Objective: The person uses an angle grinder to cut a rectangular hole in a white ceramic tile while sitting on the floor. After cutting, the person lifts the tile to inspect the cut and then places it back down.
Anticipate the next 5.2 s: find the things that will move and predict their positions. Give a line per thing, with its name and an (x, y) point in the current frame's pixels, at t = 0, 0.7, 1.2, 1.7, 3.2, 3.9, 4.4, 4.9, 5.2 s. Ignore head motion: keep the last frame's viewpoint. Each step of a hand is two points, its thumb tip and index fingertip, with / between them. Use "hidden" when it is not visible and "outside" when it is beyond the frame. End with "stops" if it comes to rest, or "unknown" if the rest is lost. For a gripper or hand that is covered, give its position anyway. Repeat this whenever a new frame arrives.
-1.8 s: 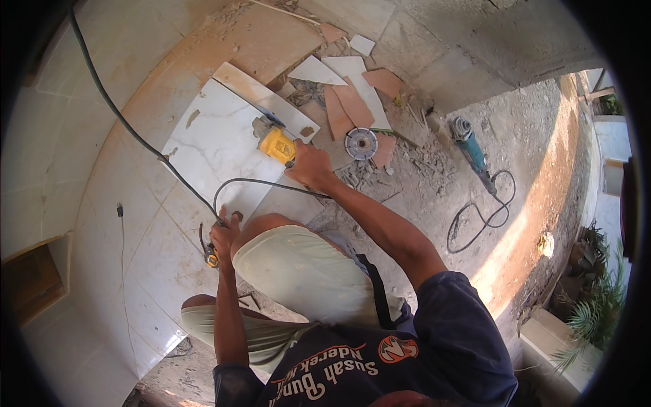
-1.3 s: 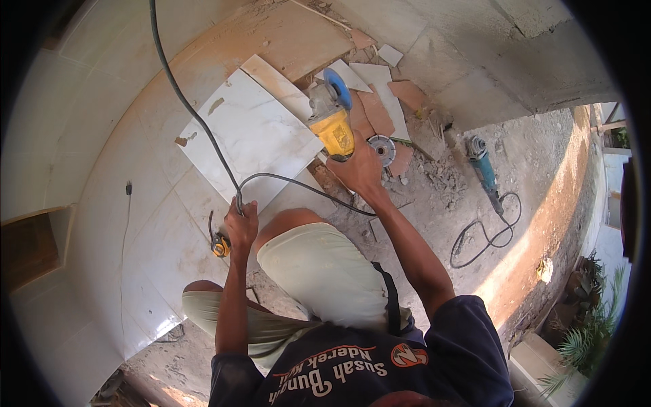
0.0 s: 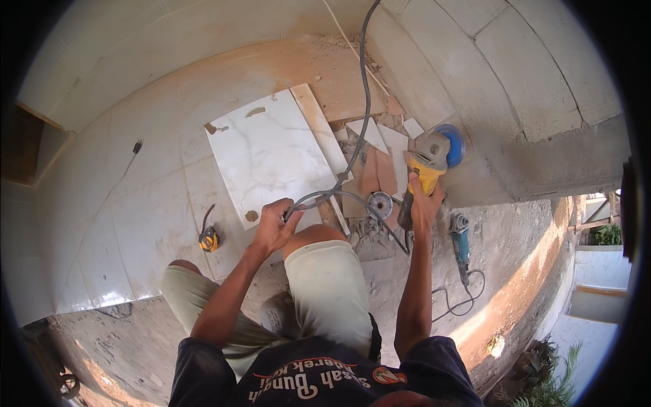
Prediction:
yellow angle grinder with blue disc: (425, 175) (363, 95) (358, 83) stops
large white marbled ceramic tile: (264, 158) (264, 158) (264, 158) (264, 158) (258, 143) (230, 149) (208, 155) (197, 158) (196, 160)
black power cord: (315, 199) (286, 163) (302, 179) (325, 167) (418, 200) (414, 192) (405, 182) (380, 169) (318, 94)
left hand: (301, 210)/(288, 217) (281, 163)/(273, 183) (298, 176)/(286, 191) (324, 169)/(308, 184) (308, 173)/(314, 170) (264, 209)/(274, 177) (238, 220)/(236, 188) (225, 227)/(220, 196) (220, 227)/(215, 199)
right hand: (411, 176)/(416, 172) (359, 104)/(372, 98) (356, 93)/(368, 82) (368, 89)/(387, 78) (405, 216)/(406, 217) (398, 201)/(397, 202) (392, 193)/(395, 189) (377, 195)/(387, 182) (370, 197)/(377, 185)

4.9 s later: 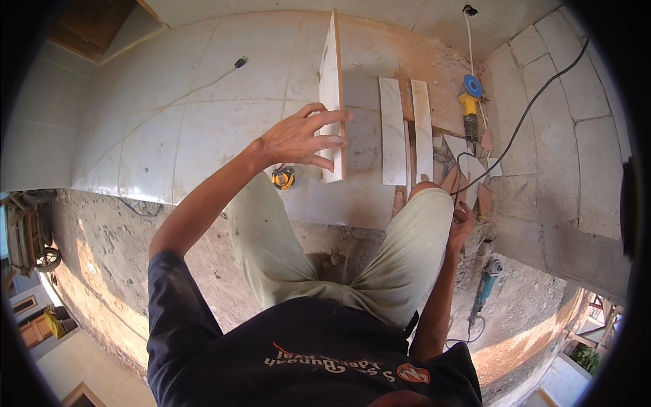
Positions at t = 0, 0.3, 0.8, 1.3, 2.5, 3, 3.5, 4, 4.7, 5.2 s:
yellow angle grinder with blue disc: (469, 105) (469, 105) (469, 105) (469, 105) (469, 105) (469, 105) (465, 104) (504, 126) (490, 67) (305, 68)
large white marbled ceramic tile: (332, 98) (327, 99) (348, 101) (364, 113) (345, 108) (324, 135) (281, 187) (273, 186) (268, 154) (156, 215)
black power cord: (464, 189) (440, 98) stops
left hand: (329, 172)/(342, 143) (324, 170)/(338, 143) (351, 172)/(370, 141) (384, 163)/(349, 136) (349, 19)/(346, 29) (303, 23)/(295, 50) (169, 140)/(204, 135) (166, 162)/(196, 145) (134, 127)/(165, 138) (51, 223)/(80, 236)
right hand: (449, 209)/(460, 202) (443, 208)/(452, 201) (427, 109)/(407, 112) (445, 101)/(394, 108) (367, 135)/(368, 111) (421, 187)/(414, 164) (458, 114)/(470, 117) (503, 135)/(493, 135) (496, 85)/(473, 68) (326, 41)/(288, 77)

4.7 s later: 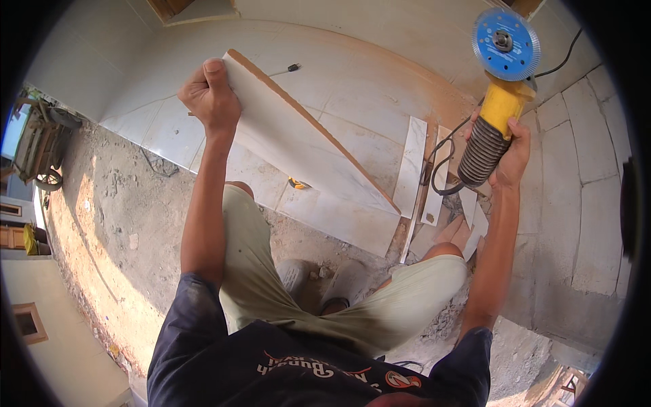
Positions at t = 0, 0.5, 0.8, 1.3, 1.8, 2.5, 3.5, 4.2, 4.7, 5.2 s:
yellow angle grinder with blue disc: (500, 107) (348, 80) (318, 93) (335, 92) (332, 98) (329, 133) (335, 154) (335, 157) stops
large white marbled ceramic tile: (295, 140) (168, 162) (167, 171) (184, 146) (186, 151) (178, 151) (195, 145) stops
left hand: (210, 55)/(222, 84) (88, 109)/(103, 141) (93, 130)/(103, 158) (136, 100)/(134, 133) (154, 96)/(148, 125) (156, 86)/(149, 114) (170, 76)/(164, 109) stops
right hand: (501, 117)/(485, 104) (371, 60)/(332, 80) (338, 74)/(301, 92) (353, 73)/(315, 90) (314, 102)/(309, 99) (306, 138)/(312, 136) (313, 162)/(318, 156) (314, 165)/(320, 158) stops

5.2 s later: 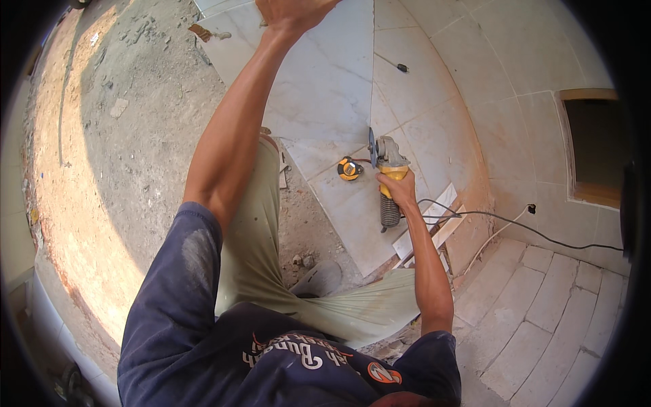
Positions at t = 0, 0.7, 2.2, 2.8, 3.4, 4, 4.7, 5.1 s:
yellow angle grinder with blue disc: (392, 179) (391, 176) (404, 160) (422, 77) (411, 106) (398, 156) (390, 185) (403, 182)
large white marbled ceramic tile: (306, 73) (306, 74) (304, 72) (299, 75) (299, 76) (296, 77) (289, 78) (276, 75)
left hand: outside/(305, 6) outside/(308, 7) outside/(315, 8) outside/(319, 17) outside/(321, 14) outside/(305, 8) outside/(295, 8) outside/(271, 11)
right hand: (377, 176)/(384, 171) (377, 172)/(382, 169) (388, 153)/(395, 148) (401, 73)/(410, 70) (392, 106)/(402, 99) (381, 154)/(390, 146) (376, 185)/(383, 176) (388, 180)/(393, 175)

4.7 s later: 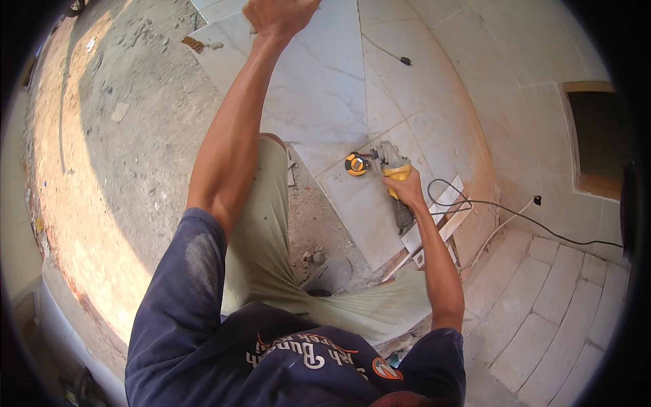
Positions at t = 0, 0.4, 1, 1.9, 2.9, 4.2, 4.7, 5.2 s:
yellow angle grinder with blue disc: (398, 179) (411, 176) (447, 162) (454, 169) (469, 133) (414, 140) (415, 149) (416, 151)
large white marbled ceramic tile: (295, 76) (281, 73) (274, 93) (277, 104) (274, 97) stops
black power cord: (473, 201) (473, 201) (473, 201) (473, 201) (473, 201) (401, 231) (398, 234) (394, 229)
left hand: outside/(296, 4) outside/(271, 8) (283, 12)/(263, 30) (303, 43)/(279, 41) (442, 178)/(427, 153) (391, 211)/(392, 217) (385, 222)/(384, 217) (386, 223)/(383, 217)
right hand: (384, 180)/(391, 170) (396, 175)/(401, 170) (431, 154)/(441, 154) (451, 157)/(446, 160) (464, 123)/(462, 126) (404, 143)/(412, 145) (405, 150)/(413, 153) (403, 152)/(414, 155)

